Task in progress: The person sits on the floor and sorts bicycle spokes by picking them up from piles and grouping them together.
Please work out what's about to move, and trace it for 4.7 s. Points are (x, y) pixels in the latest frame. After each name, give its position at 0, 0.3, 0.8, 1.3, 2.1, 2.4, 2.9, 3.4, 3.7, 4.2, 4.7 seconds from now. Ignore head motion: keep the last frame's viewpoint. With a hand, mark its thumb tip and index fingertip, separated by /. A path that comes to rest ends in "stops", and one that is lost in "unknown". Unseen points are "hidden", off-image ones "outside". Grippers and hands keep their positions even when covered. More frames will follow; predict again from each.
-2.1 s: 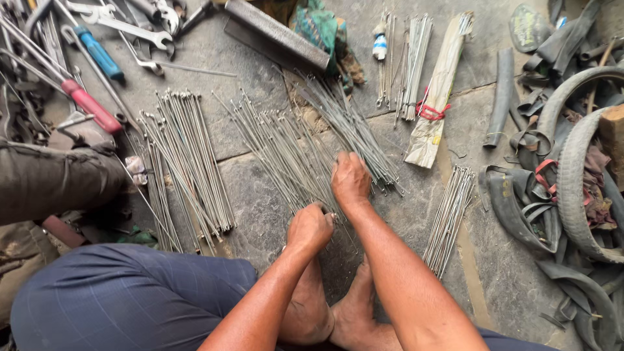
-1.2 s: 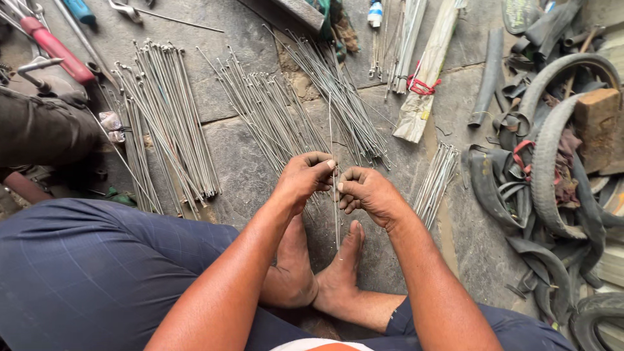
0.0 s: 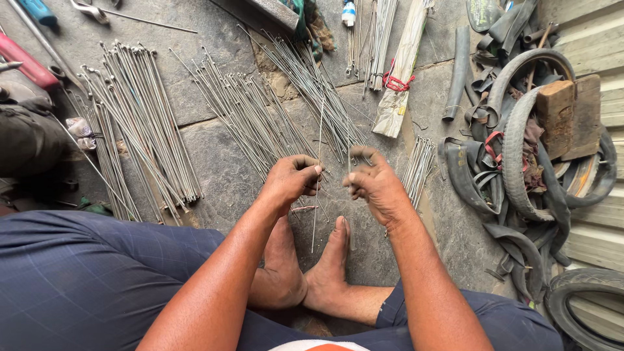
single steel spoke: (318, 175) (319, 173) (317, 182) (318, 183) (426, 216) stops
small bunch of steel spokes: hidden hidden hidden hidden hidden hidden hidden hidden (302, 142) (311, 158) (355, 198)
left hand: (320, 167)/(322, 171) (321, 167)/(322, 170) (320, 167)/(317, 170) (321, 175)/(319, 176) (294, 179)/(290, 174) (295, 177)/(292, 172) (294, 178)/(293, 171) (295, 179)/(292, 172) (294, 176)/(293, 173) (313, 151)/(317, 141) (363, 210)/(371, 194)
right hand: (350, 177)/(352, 155) (398, 145)/(395, 132) (412, 64)/(416, 70) (323, 195)/(320, 192) (337, 172)/(338, 165) (310, 160)/(318, 156) (313, 158)/(319, 149) (307, 158)/(317, 149) (311, 156)/(318, 153) (323, 188)/(320, 192) (336, 204)/(337, 201)

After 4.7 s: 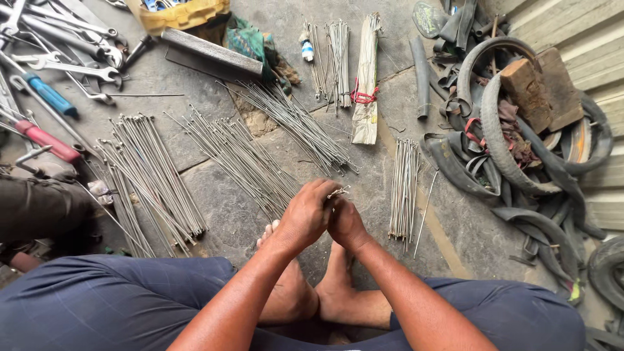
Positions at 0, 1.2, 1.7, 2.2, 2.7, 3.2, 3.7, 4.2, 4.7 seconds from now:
small bunch of steel spokes: (334, 197) (364, 180) (354, 175) (354, 173) (360, 182) (336, 196) (336, 184) (337, 172) (347, 196)
left hand: (335, 200)/(339, 185) (347, 211)/(353, 218) (340, 204)/(341, 209) (326, 197)/(329, 201) (321, 184)/(321, 190) (316, 183)/(314, 188) (311, 180)/(313, 186) (305, 161)/(311, 159) (348, 201)/(353, 192)
right hand: (325, 209)/(326, 206) (344, 198)/(339, 206) (350, 184)/(343, 176) (344, 181)/(339, 183) (355, 173)/(349, 176) (318, 205)/(320, 205) (344, 96)/(352, 96) (333, 158)/(321, 163) (339, 212)/(335, 212)

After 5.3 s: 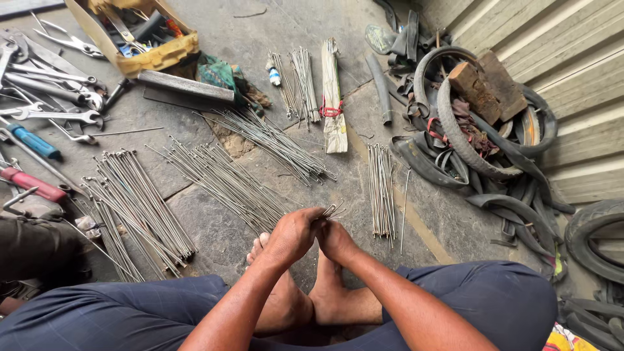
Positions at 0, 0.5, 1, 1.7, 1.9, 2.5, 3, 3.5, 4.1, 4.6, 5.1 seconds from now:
small bunch of steel spokes: (325, 214) (324, 220) (314, 221) (322, 249) (322, 246) (348, 224) (282, 201) (288, 196) (290, 190) (269, 200) (261, 215)
left hand: (322, 222)/(323, 209) (321, 229)/(321, 221) (318, 211)/(321, 217) (330, 242)/(330, 247) (332, 235)/(332, 244) (331, 235)/(325, 249) (284, 200)/(286, 209) (289, 199)/(290, 208) (308, 194)/(309, 182) (294, 191)/(295, 195) (280, 190)/(282, 194)
right hand: (316, 224)/(320, 232) (317, 228)/(318, 232) (327, 242)/(327, 238) (347, 187)/(335, 192) (356, 181)/(345, 188) (461, 152)/(446, 150) (411, 155)/(400, 161) (364, 171)/(354, 181) (318, 198)/(309, 217) (298, 214)/(289, 221) (332, 207)/(328, 204)

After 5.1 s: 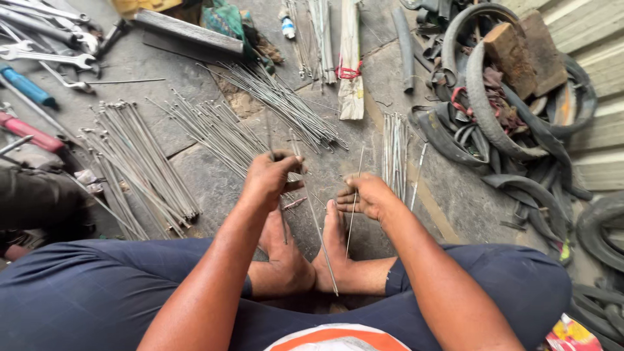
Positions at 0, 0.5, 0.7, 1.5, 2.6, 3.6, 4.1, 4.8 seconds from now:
small bunch of steel spokes: (277, 180) (272, 170) (273, 171) hidden (294, 179) (283, 191) (283, 185) (286, 186)
single steel spoke: (355, 202) (320, 189) stops
left hand: (298, 156)/(300, 161) (295, 153)/(295, 158) (296, 154)/(299, 153) (267, 156)/(294, 161) (317, 159)/(320, 159) (287, 175)/(296, 171) (287, 170)/(296, 167) (290, 172)/(299, 171)
right hand: (349, 178)/(344, 175) (311, 207)/(304, 213) (307, 209)/(299, 213) (348, 155)/(341, 153) (326, 205)/(316, 208) (414, 184)/(414, 186) (422, 183)/(425, 181) (409, 181)/(412, 184)

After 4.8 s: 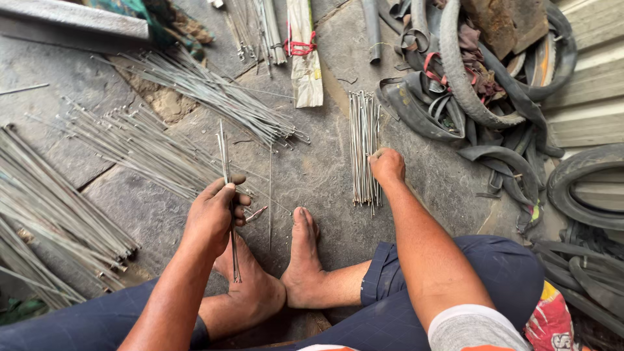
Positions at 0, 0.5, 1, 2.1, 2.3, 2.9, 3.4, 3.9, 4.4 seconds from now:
small bunch of steel spokes: (229, 200) (230, 200) (225, 197) (297, 190) (305, 190) (249, 194) (202, 181) (183, 175) (229, 191)
single steel spoke: hidden hidden hidden hidden hidden (351, 163) (300, 147) (294, 100) (290, 66)
left hand: (230, 184)/(243, 179) (229, 185)/(244, 180) (226, 183)/(239, 177) (298, 198)/(306, 188) (305, 203)/(313, 195) (256, 176)/(263, 179) (212, 160)/(215, 162) (201, 155)/(200, 155) (223, 169)/(232, 157)
right hand: (370, 159)/(373, 161) (368, 155)/(374, 155) (378, 146)/(377, 150) (320, 153)/(315, 145) (333, 147)/(327, 141) (429, 114)/(424, 113) (391, 127)/(384, 127) (316, 202)/(311, 195) (295, 81)/(293, 76)

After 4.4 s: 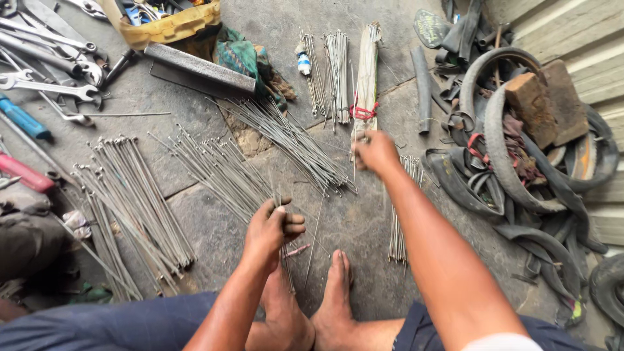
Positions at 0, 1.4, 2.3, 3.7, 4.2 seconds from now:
small bunch of steel spokes: (280, 229) (298, 235) (261, 226) (195, 203) (197, 203)
left hand: (280, 208)/(289, 199) (303, 222)/(314, 224) (275, 204)/(275, 205) (212, 186)/(206, 186) (212, 184)/(209, 185)
right hand: (355, 145)/(354, 140) (322, 162)/(322, 165) (309, 224)/(317, 226) (298, 218)/(305, 211) (314, 213)/(318, 208)

